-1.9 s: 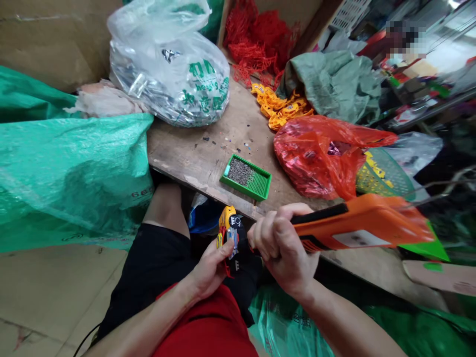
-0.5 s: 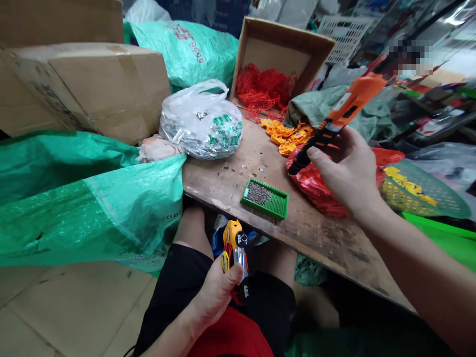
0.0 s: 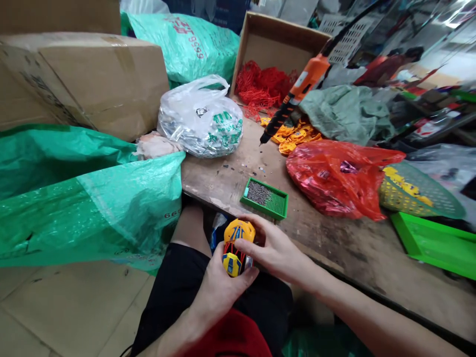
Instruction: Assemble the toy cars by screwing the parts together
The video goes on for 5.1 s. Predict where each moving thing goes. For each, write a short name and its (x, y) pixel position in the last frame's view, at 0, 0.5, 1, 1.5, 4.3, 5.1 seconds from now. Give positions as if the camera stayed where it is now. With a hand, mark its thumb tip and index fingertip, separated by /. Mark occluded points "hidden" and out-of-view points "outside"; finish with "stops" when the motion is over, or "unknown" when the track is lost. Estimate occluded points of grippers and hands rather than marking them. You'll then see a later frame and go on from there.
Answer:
left hand: (258, 262)/(239, 244) (254, 265)/(231, 235) (251, 272)/(226, 233) (255, 271)/(232, 244) unknown
right hand: (234, 241)/(235, 218) (236, 235)/(236, 217) (249, 230)/(237, 210) (249, 234)/(232, 213) (225, 97)/(229, 97) (210, 184)/(212, 180)

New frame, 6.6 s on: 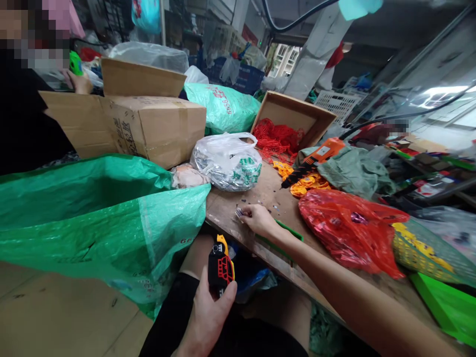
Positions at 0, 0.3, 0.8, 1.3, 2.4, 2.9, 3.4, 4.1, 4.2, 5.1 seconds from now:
yellow, red and black toy car: (221, 267) (221, 263) (227, 267) (229, 268) (232, 267) (229, 268) (229, 269) (234, 270) stops
small silver toy car part: (241, 212) (236, 248) (237, 268) (239, 272) (239, 269) (236, 270) (236, 270) (241, 271) (242, 274) (242, 275)
left hand: (234, 278)/(223, 268) (234, 274)/(220, 262) (240, 280)/(228, 267) (245, 284)/(229, 269) (248, 279)/(231, 268) (248, 281)/(229, 268) (246, 281)/(227, 268) (249, 285)/(234, 270) (250, 286)/(236, 271) (253, 284)/(236, 271)
right hand: (236, 217)/(238, 216) (233, 247)/(236, 243) (236, 267)/(237, 267) (240, 270)/(235, 272) (238, 270)/(239, 268) (233, 269)/(238, 267) (232, 267)/(237, 269) (239, 269)/(242, 269) (239, 270)/(242, 272) (239, 270)/(245, 276)

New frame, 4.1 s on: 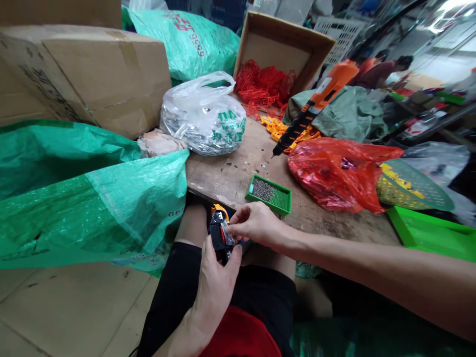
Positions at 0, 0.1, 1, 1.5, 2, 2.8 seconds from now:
yellow, red and black toy car: (221, 233) (222, 235) (223, 234) (219, 236) (223, 236) (231, 243)
small silver toy car part: (228, 233) (229, 235) (229, 236) (225, 238) (228, 241) (235, 246)
left hand: (236, 244)/(222, 233) (237, 244)/(224, 234) (240, 243)/(224, 234) (235, 246)/(221, 234) (239, 248)/(228, 233) (237, 242)/(235, 236)
right hand: (225, 232)/(228, 232) (226, 232)/(229, 233) (226, 233)/(232, 236) (221, 235)/(231, 235) (225, 240)/(220, 217) (233, 243)/(219, 216)

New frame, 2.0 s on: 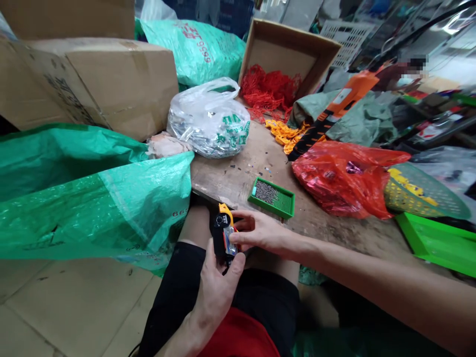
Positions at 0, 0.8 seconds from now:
yellow, red and black toy car: (225, 236) (232, 243)

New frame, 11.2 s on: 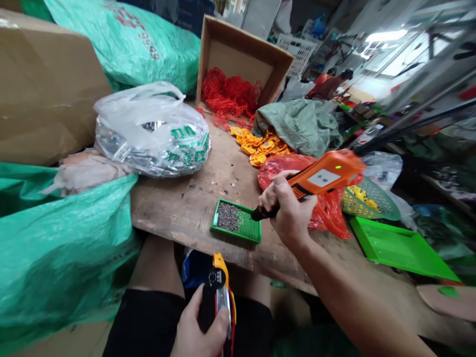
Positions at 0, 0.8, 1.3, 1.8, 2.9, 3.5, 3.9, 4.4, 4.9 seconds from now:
orange electric screwdriver: (306, 184) (327, 339) (316, 334) (309, 328) (301, 306) (315, 196) (295, 189) (290, 190) (290, 190)
yellow, red and black toy car: (219, 302) (224, 299) (225, 297) (223, 301) (221, 304) (214, 302) (212, 295) stops
small silver toy car part: (223, 302) (232, 304) (232, 303) (230, 305) (230, 310) (218, 298) (216, 293) stops
left hand: (229, 303)/(223, 287) (231, 306)/(227, 291) (231, 309)/(228, 295) (232, 307)/(228, 294) (233, 310)/(230, 303) (218, 292)/(217, 285) (217, 288)/(214, 282) (216, 286)/(214, 281) (219, 284)/(216, 279)
right hand: (274, 174)/(279, 183) (274, 317)/(274, 317) (268, 319)/(265, 317) (254, 300)/(257, 311) (243, 281)/(248, 285) (279, 183)/(286, 190) (269, 177)/(272, 184) (265, 178)/(268, 184) (265, 180)/(268, 186)

